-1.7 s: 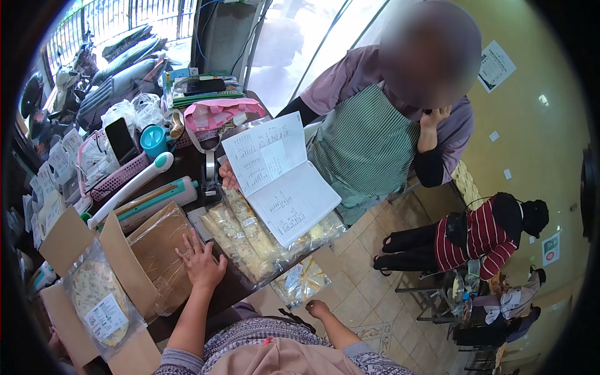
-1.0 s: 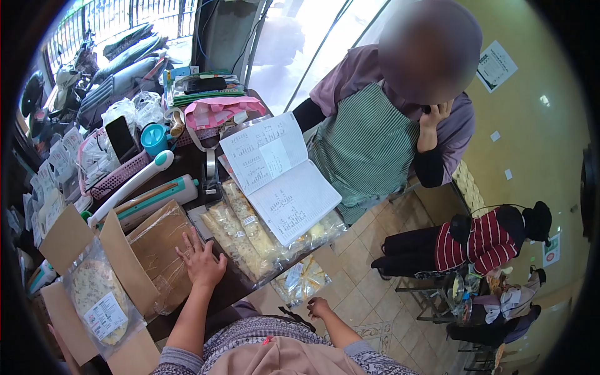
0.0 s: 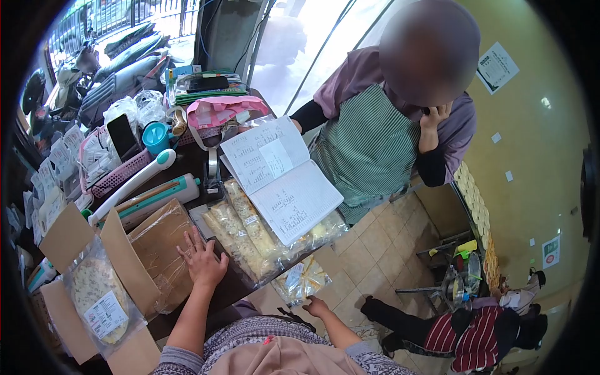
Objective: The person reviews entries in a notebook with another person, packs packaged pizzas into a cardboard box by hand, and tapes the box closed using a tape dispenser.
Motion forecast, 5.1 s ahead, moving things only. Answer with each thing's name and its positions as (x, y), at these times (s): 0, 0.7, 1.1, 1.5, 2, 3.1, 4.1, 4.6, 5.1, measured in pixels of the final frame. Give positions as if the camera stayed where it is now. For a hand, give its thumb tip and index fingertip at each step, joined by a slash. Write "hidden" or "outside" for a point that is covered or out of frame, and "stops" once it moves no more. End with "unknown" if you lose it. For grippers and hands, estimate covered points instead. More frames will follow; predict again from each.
right hand: (302, 306)/(307, 298) (294, 284)/(298, 261) (295, 285)/(296, 262) (293, 281)/(297, 262) (291, 277)/(296, 263) stops

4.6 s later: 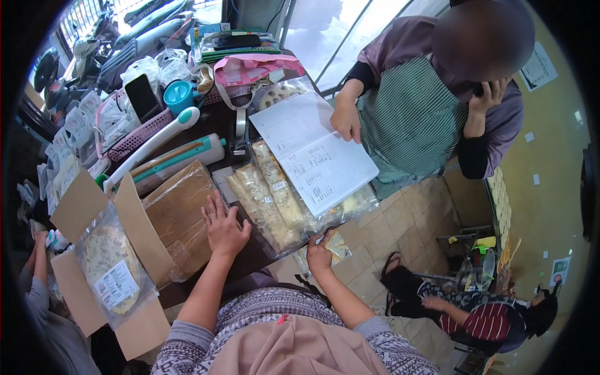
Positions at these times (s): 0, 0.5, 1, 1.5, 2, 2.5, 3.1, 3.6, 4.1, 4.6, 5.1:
right hand: (314, 246)/(320, 235) (313, 247)/(320, 236) (314, 245)/(321, 233) (313, 247)/(320, 235) (314, 245)/(320, 234) (313, 246)/(319, 234) (313, 247)/(319, 235) (313, 246)/(320, 235) (314, 246)/(319, 235) (317, 256)/(322, 239) (140, 256)/(122, 223)

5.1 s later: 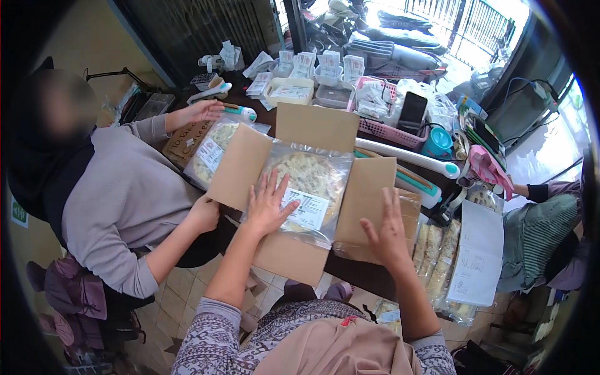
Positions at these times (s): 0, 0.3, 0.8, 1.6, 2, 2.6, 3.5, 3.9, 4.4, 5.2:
stack of plastic-wrapped pizzas: (306, 190) (297, 193) (297, 193) (303, 198) (294, 188) (300, 194) (306, 199) (305, 182) (301, 198) (301, 187)
left hand: (299, 203)/(287, 174) (255, 181)/(237, 155) (234, 183)/(226, 177) (274, 253)/(278, 243) (264, 175)/(268, 156) (280, 166)/(292, 140) (264, 179)/(295, 180) (272, 167)/(298, 159) (295, 144)/(299, 137) (275, 176)/(295, 159)
right hand: (369, 219)/(388, 192) (370, 215)/(377, 202) (372, 216)/(387, 192) (308, 178)/(326, 160) (306, 184)/(308, 163) (318, 166)/(327, 160) (325, 168)/(328, 163) (327, 158)/(335, 158) (329, 164)/(335, 163) (330, 155)/(331, 155)

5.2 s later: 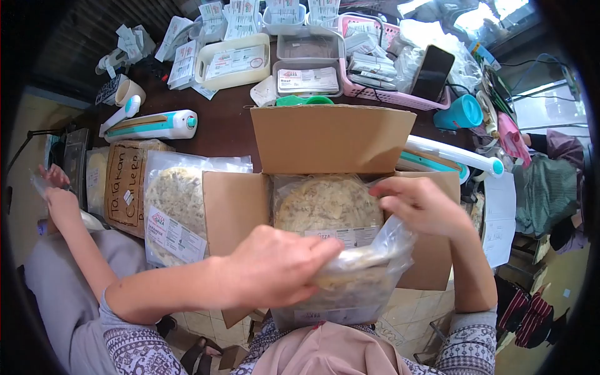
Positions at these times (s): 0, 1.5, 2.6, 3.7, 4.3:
brown cardboard box with flaps: (331, 225) (335, 223) (335, 223) (322, 257) (322, 257)
stack of plastic-wrapped pizzas: (345, 270) (352, 248) (352, 248) (328, 293) (342, 307)
left hand: (312, 289)/(330, 245) (233, 247)/(227, 228) (314, 312)/(313, 306) (302, 308)/(312, 245) (292, 335)/(322, 298)
right hand: (377, 210)/(370, 196) (433, 251)/(440, 232) (392, 254)/(410, 222) (363, 303)/(350, 262) (347, 279)/(342, 251)

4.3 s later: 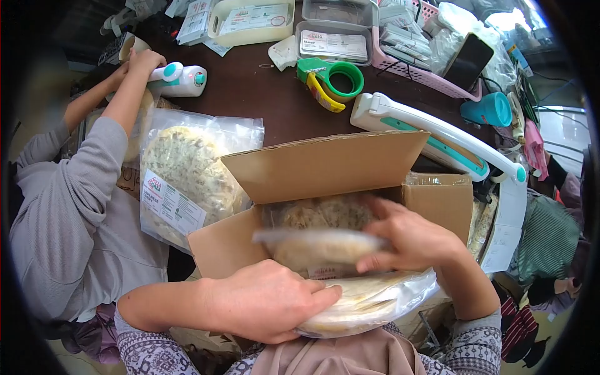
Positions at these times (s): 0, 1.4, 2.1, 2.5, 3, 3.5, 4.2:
brown cardboard box with flaps: (330, 242) (330, 242) (330, 242) (330, 242) (330, 242) (330, 242) (339, 253)
stack of plastic-wrapped pizzas: (352, 300) (351, 290) (354, 291) (344, 292) (348, 258) (333, 262) hidden
left hand: (296, 329)/(332, 290) (301, 325)/(326, 290) (301, 330)/(327, 294) (298, 330)/(324, 300) (302, 292)/(314, 230) (319, 295)/(310, 227) (341, 276)/(342, 247)
right hand: (362, 272)/(359, 237) (331, 229)/(341, 203) (338, 236)/(341, 206) (352, 260)/(360, 234) (389, 253)/(402, 201) unknown

